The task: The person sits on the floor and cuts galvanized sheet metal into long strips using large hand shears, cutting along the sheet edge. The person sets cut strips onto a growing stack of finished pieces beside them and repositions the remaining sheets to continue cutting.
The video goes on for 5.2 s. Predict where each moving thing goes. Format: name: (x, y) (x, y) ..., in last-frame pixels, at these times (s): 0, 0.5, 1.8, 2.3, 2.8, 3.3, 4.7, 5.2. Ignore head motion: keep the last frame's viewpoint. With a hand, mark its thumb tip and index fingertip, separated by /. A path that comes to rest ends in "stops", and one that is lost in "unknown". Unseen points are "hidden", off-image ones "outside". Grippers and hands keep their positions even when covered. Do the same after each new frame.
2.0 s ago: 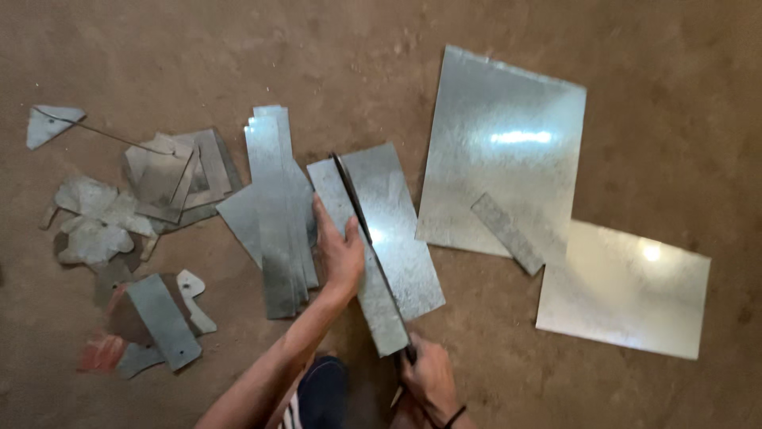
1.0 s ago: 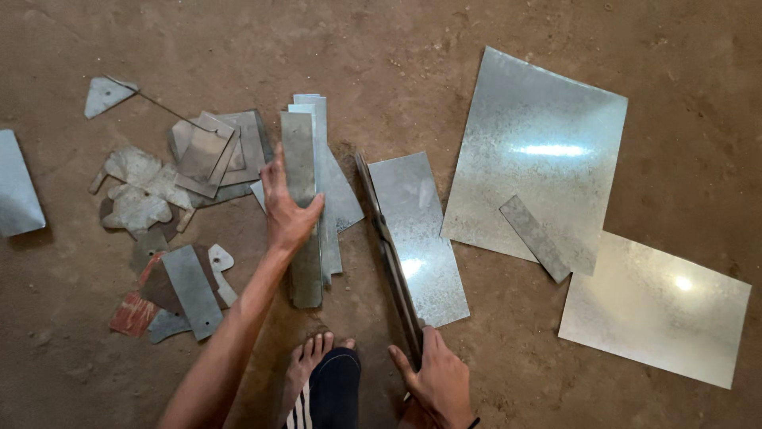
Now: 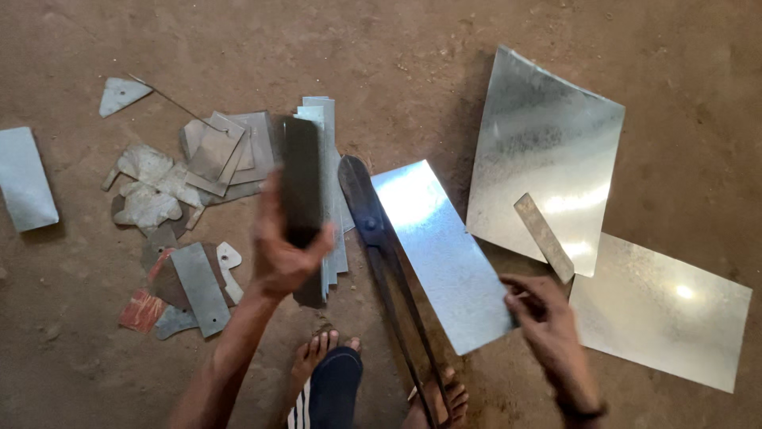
large black hand shears: (380, 250) (380, 250) (380, 250) (380, 250) (406, 266) (410, 257) (411, 269) (418, 280)
long dull metal template strip: (302, 185) (522, 265) (400, 225) (389, 184) (309, 94) (359, 141) (369, 167) (375, 181)
narrow galvanized sheet: (443, 256) (557, 348) (431, 212) (422, 181) (344, 101) (390, 142) (397, 161) (403, 171)
left hand: (332, 230)/(294, 167) (466, 294)/(524, 235) (402, 213)/(381, 178) (403, 213)/(369, 178) (317, 84)/(275, 60) (366, 136)/(335, 112) (376, 175)/(347, 150) (387, 206)/(352, 177)
right hand: (503, 300)/(501, 282) (650, 315)/(692, 274) (417, 336)/(452, 285) (403, 343)/(444, 302) (426, 374)/(436, 342) (436, 364)/(431, 347) (424, 349)/(431, 358) (428, 348)/(434, 357)

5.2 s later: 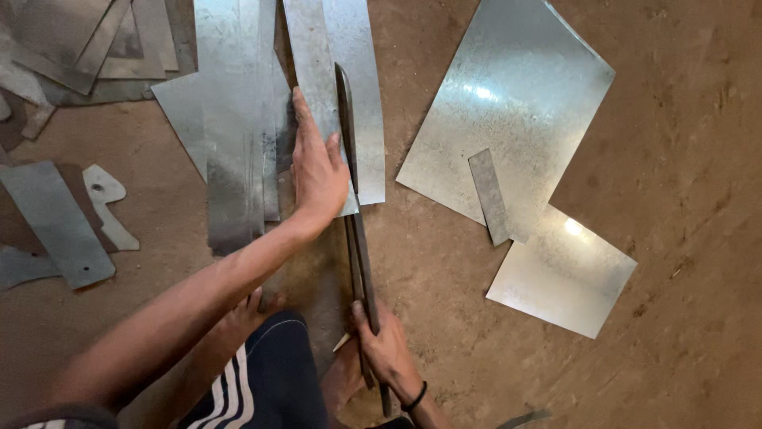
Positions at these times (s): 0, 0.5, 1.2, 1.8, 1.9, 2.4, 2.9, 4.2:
large black hand shears: (357, 232) (353, 221) (355, 223) (359, 222) (356, 218) (357, 206) (340, 213) (326, 225)
long dull metal template strip: (320, 101) (321, 104) (327, 138) (329, 152) (328, 152) (333, 170) (262, 136) (348, 172)
narrow galvanized sheet: (357, 95) (360, 102) (363, 129) (365, 152) (365, 152) (365, 184) (365, 184) (372, 176)
left hand: (331, 137)/(289, 91) (323, 71)/(275, 16) (325, 109)/(286, 58) (334, 149)/(294, 106) (333, 144)/(293, 103) (343, 181)/(301, 139) (284, 128)/(223, 70) (370, 207)/(327, 142)
right hand: (357, 301)/(361, 306) (353, 293)/(360, 298) (354, 296)/(365, 308) (356, 301)/(361, 308) (354, 295)/(361, 305) (356, 313)/(356, 295) (338, 297)/(360, 291) (372, 269)/(371, 246)

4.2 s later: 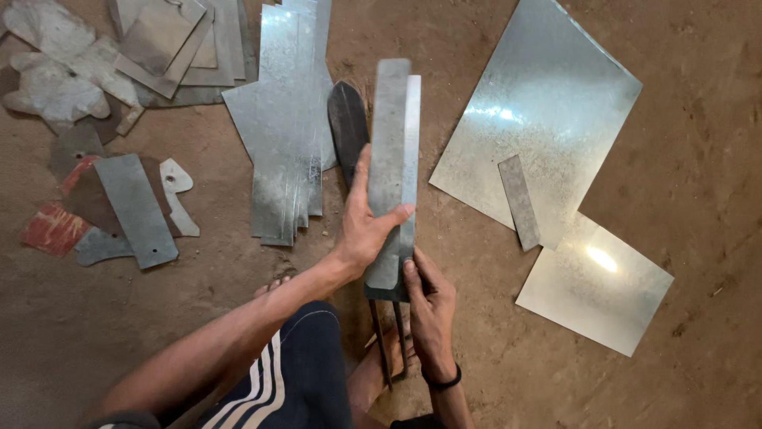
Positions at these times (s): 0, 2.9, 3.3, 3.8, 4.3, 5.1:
large black hand shears: (367, 220) (386, 213) (389, 226) stops
long dull metal template strip: (388, 173) (357, 83) (361, 93) (365, 108) (364, 111) (366, 146)
narrow galvanized sheet: (408, 179) (374, 83) (374, 89) (377, 104) (377, 101) (376, 139)
left hand: (408, 205)/(370, 146) (369, 52)/(356, 41) (369, 96)/(333, 57) (372, 138)/(336, 95) (368, 78)/(326, 24) (367, 110)/(336, 73)
right hand: (407, 265)/(406, 245) (390, 302)/(395, 297) (387, 301)/(396, 318) (395, 299)/(397, 305) (387, 292)/(392, 307) (388, 289)/(394, 306)

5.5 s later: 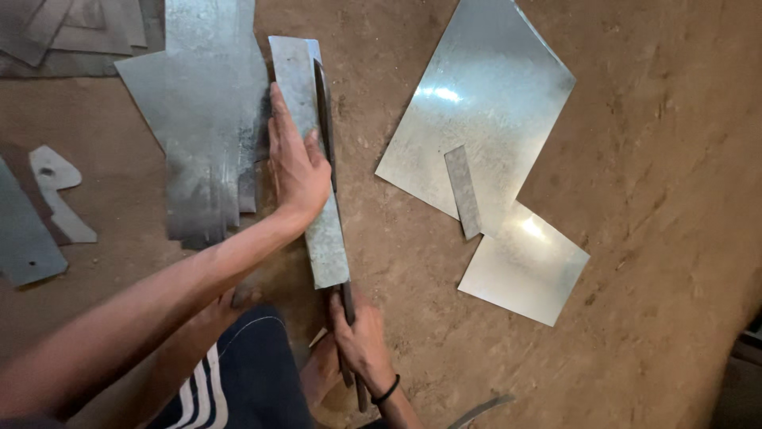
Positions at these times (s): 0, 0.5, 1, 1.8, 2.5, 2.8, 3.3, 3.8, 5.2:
large black hand shears: (336, 209) (334, 211) (337, 217) (319, 206) (329, 314) stops
long dull metal template strip: (310, 157) (307, 156) (312, 198) (238, 118) (123, 53) (172, 106) (257, 154) (230, 161) (198, 84)
large galvanized sheet: (476, 114) (476, 114) (476, 114) (476, 114) (476, 114) (476, 114) (476, 114) (476, 114) (397, 134)
short gray metal strip: (462, 191) (462, 191) (462, 191) (462, 191) (462, 191) (462, 191) (470, 202) (506, 233) (520, 278)
thin curved shiny metal offcut: hidden hidden hidden (362, 184) (362, 184) (376, 161) (547, 292) (525, 309) (525, 309)
left hand: (310, 138)/(268, 93) (305, 96)/(268, 57) (305, 136)/(265, 100) (277, 82)/(194, 3) (199, 116)/(58, 26) (209, 166)/(145, 105) (262, 192)/(236, 130) (232, 198)/(208, 138) (182, 160)/(179, 108)
right hand: (334, 295)/(342, 301) (332, 289)/(337, 294) (336, 307)/(340, 287) (322, 291)/(334, 293) (349, 257)/(371, 252) (363, 230)/(374, 218) (463, 255)/(488, 253) (476, 229)/(508, 228) (412, 253)/(399, 247)

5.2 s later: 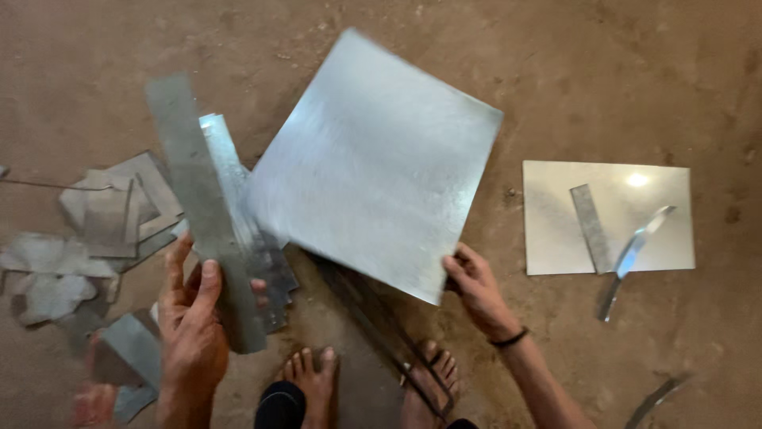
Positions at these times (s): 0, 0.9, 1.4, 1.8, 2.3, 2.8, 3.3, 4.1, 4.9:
long dull metal template strip: (205, 214) (371, 302) (353, 307) (343, 316) (240, 281) (271, 253) (260, 241) (251, 238) (366, 270)
large galvanized sheet: (375, 167) (318, 201) (336, 202) (324, 211) (334, 209) stops
left hand: (213, 267)/(204, 235) (326, 338)/(338, 283) (258, 322)/(245, 321) (252, 329)/(238, 325) (124, 260)/(130, 264) (278, 257)/(219, 224) (262, 269)/(232, 242) (265, 270)/(233, 241) (190, 301)/(241, 283)
right hand: (445, 256)/(435, 256) (441, 264)/(435, 272) (438, 268)/(436, 262) (436, 279)/(435, 262) (445, 277)/(447, 259) (429, 300)/(417, 277) (297, 353)/(274, 334) (298, 351)/(276, 328) (465, 279)/(466, 270)

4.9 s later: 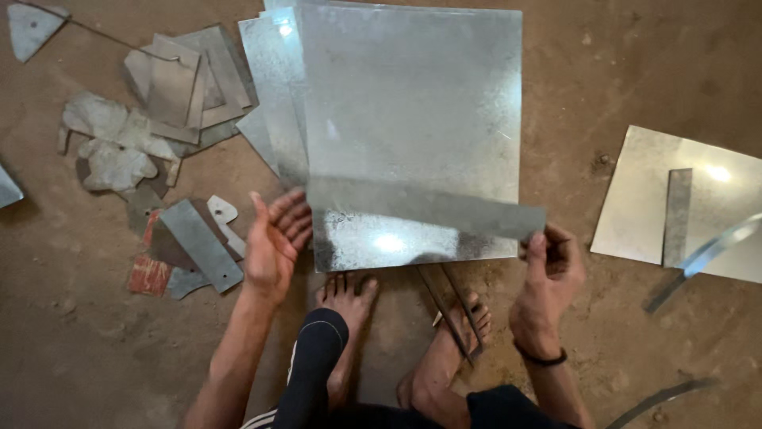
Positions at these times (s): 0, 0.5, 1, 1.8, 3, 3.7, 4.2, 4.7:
large black hand shears: (441, 286) (441, 286) (441, 286) (437, 246) (456, 188) (447, 194) (439, 189) (440, 191)
long dull metal template strip: (429, 209) (426, 250) (416, 248) (307, 70) (293, 120) (301, 127) (304, 127) (287, 35)
large galvanized sheet: (414, 137) (416, 141) (415, 141) outside (293, 54) (302, 63) (309, 67) (282, 28)
left hand: (253, 201)/(301, 194) (355, 262)/(343, 242) (348, 248)/(339, 234) (229, 65)/(197, 39) (220, 123)/(234, 124) (357, 313)/(365, 292) (356, 302)/(351, 287) (273, 102)/(272, 87)
right hand: (535, 242)/(537, 232) (522, 250)/(525, 242) (523, 248)/(534, 240) (462, 351)/(465, 319) (477, 291)/(466, 264) (460, 294)/(458, 302) (450, 281)/(464, 290) (448, 282)/(459, 275)

